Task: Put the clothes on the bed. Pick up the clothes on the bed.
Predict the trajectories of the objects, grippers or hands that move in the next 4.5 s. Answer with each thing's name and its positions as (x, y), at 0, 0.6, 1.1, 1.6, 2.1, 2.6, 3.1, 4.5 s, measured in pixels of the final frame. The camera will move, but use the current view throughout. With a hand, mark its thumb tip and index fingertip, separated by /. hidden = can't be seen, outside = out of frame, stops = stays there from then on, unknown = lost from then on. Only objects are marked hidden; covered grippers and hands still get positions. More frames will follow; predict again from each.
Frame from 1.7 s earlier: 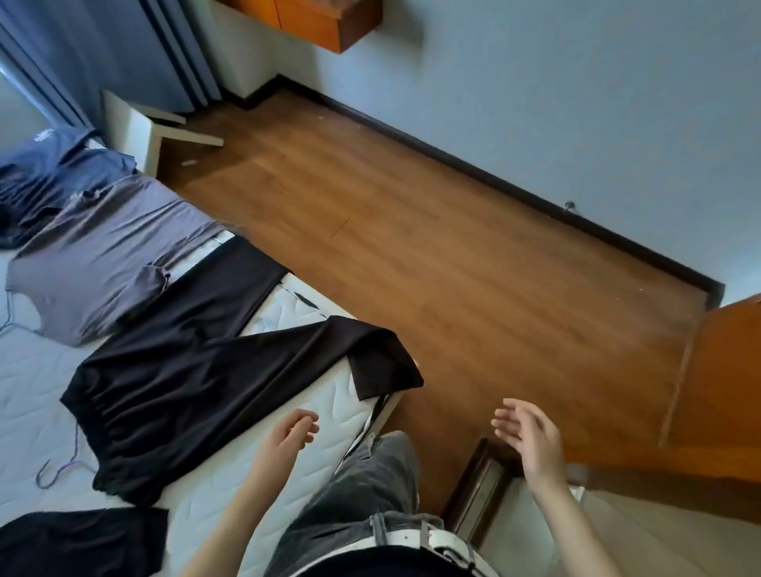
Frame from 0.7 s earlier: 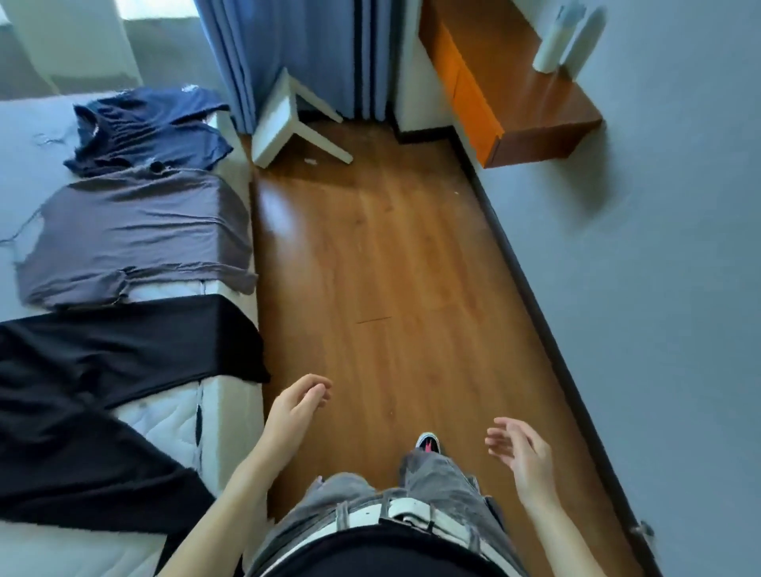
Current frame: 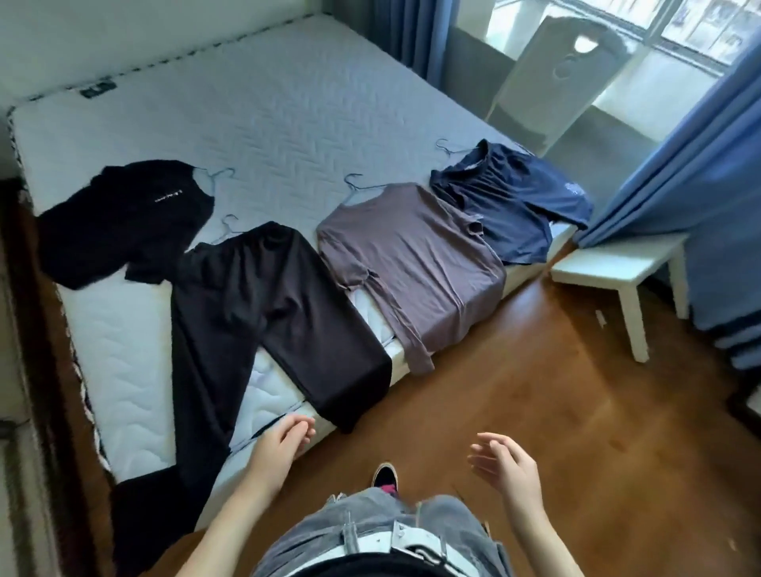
black trousers on a purple hanger: (256, 315) (256, 315) (256, 315) (280, 311) (277, 302) (296, 341) (409, 457) (576, 243)
left hand: (303, 425)/(318, 429) (311, 239)/(321, 234) (270, 214)/(272, 214) (245, 229)/(232, 230) (219, 214)/(227, 208) (191, 226)/(216, 218) (383, 413)/(391, 392) (632, 171)/(646, 171)
right hand: (492, 447)/(475, 443) (430, 193)/(420, 195) (356, 194)/(350, 194) (349, 225)/(348, 217) (344, 210)/(343, 210) (362, 147)/(353, 158) (479, 264)/(470, 274) (678, 176)/(666, 180)

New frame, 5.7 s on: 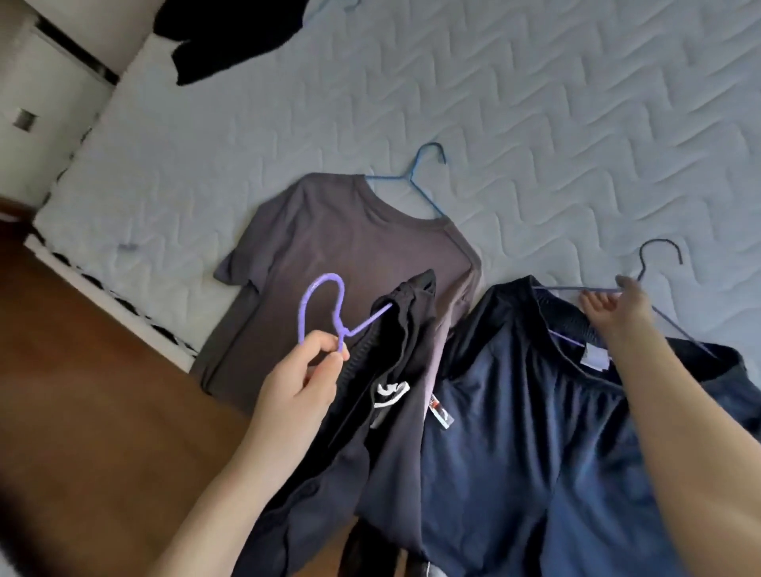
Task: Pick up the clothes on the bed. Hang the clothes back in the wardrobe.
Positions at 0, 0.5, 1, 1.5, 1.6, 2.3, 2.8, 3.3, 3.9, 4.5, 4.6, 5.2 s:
black trousers on a purple hanger: (363, 452) (301, 527) outside outside outside outside outside outside outside outside outside outside
navy shorts on a purple hanger: (559, 440) (575, 493) outside outside outside outside outside outside outside outside outside outside
left hand: (334, 355)/(343, 366) (166, 481)/(183, 495) outside outside outside outside outside outside outside outside outside outside
right hand: (613, 279)/(597, 282) (686, 454)/(711, 476) unknown

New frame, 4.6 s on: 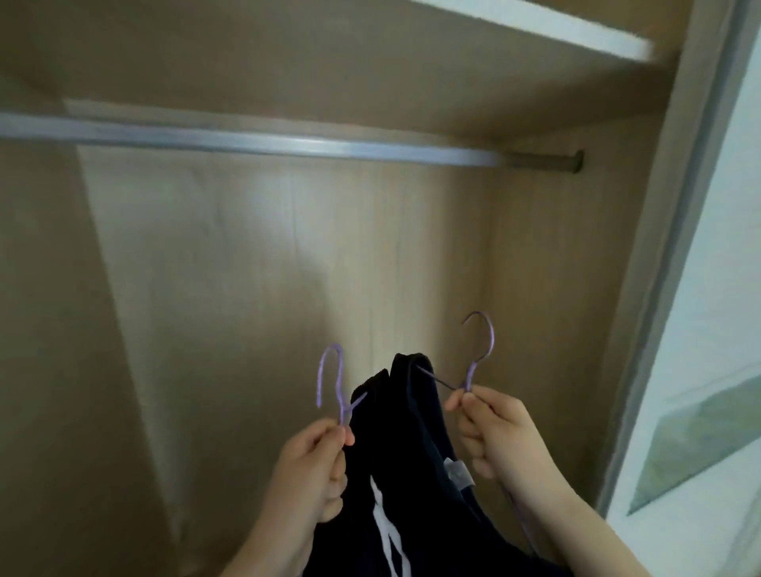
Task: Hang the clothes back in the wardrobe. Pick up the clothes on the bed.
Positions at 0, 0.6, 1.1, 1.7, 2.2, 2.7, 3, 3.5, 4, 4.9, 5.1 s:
black trousers on a purple hanger: (366, 506) (367, 325) (382, 315) (407, 304) (409, 299) (420, 321) (436, 324) (449, 338) (449, 338) hidden hidden
navy shorts on a purple hanger: (440, 506) (462, 308) (466, 308) (468, 310) (468, 310) (478, 323) (486, 326) (499, 340) (499, 340) hidden hidden
left hand: (339, 432)/(349, 447) (376, 231)/(383, 232) (390, 236)/(391, 233) (388, 200)/(395, 187) (396, 185)/(397, 175) (420, 214)/(428, 210) (438, 216)/(446, 210) (424, 215)/(424, 217) outside unknown
right hand: (469, 395)/(449, 411) (463, 182)/(452, 186) (455, 209)/(447, 212) (451, 208)/(445, 211) (452, 208)/(443, 210) (466, 208)/(457, 212) (486, 210)/(473, 214) (473, 206)/(463, 197) outside unknown

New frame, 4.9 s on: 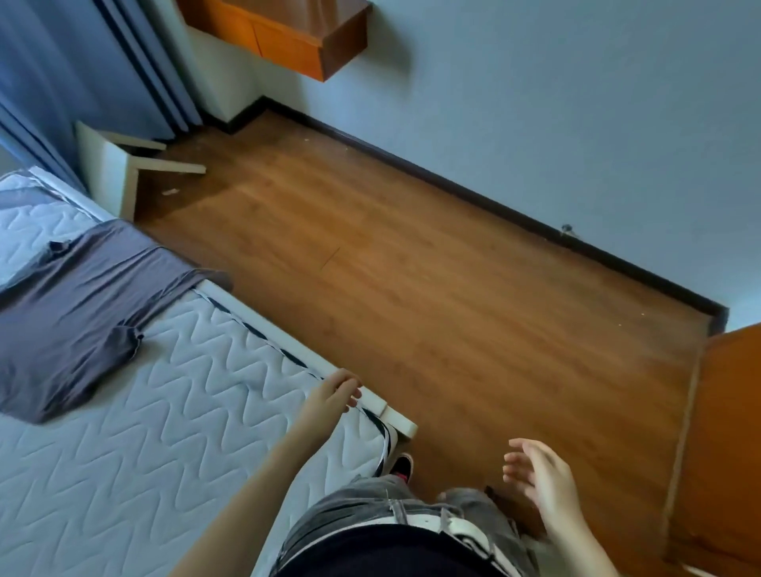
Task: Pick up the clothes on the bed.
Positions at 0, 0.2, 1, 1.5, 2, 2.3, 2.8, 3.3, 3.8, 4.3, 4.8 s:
grey T-shirt on a blue hanger: (77, 309) (77, 309) (77, 309) (77, 309) (77, 309) (77, 309) (77, 309) (89, 323) outside (113, 162) (256, 110)
left hand: (351, 384)/(362, 394) (379, 308)/(389, 317) (346, 273)/(356, 265) (190, 185)/(197, 179) (127, 193)/(124, 182) (102, 233)/(97, 223) outside outside outside (106, 55)/(94, 47) (231, 24)/(221, 25)
right hand: (525, 448)/(509, 453) (542, 378)/(529, 384) (378, 155)/(378, 162) (271, 104)/(270, 111) (99, 92)/(103, 98) (14, 148)/(17, 151) (6, 281)/outside (33, 292)/(18, 306) outside outside (165, 127)/(177, 124)

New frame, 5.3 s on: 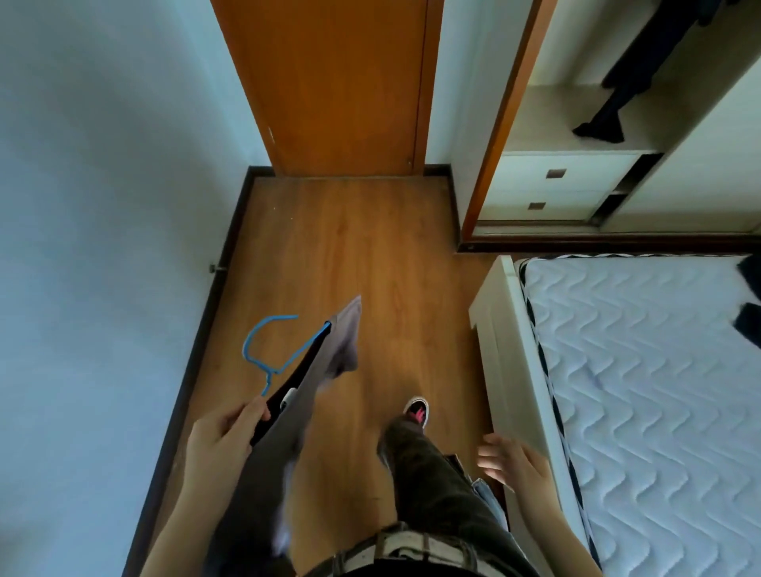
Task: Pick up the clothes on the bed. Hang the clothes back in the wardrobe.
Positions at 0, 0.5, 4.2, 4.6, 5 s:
grey T-shirt on a blue hanger: (279, 452) (329, 251) hidden outside (752, 107)
black T-shirt on a blue hanger: (750, 297) hidden hidden outside outside
left hand: (260, 404)/(270, 423) (309, 182)/(318, 185) unknown
right hand: (499, 443)/(483, 447) (485, 226)/(471, 227) unknown

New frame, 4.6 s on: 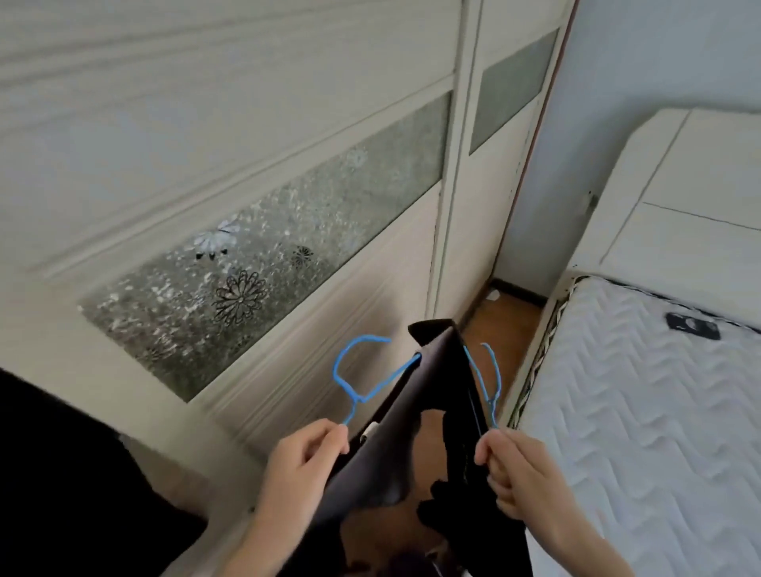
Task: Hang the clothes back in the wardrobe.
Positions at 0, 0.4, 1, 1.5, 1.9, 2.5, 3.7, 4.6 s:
grey T-shirt on a blue hanger: (375, 464) (260, 570) outside outside outside hidden hidden hidden
black T-shirt on a blue hanger: (476, 488) outside outside outside outside hidden outside outside
left hand: (343, 430)/(339, 459) outside outside outside unknown
right hand: (488, 440)/(486, 464) (339, 520)/(342, 549) outside outside outside unknown

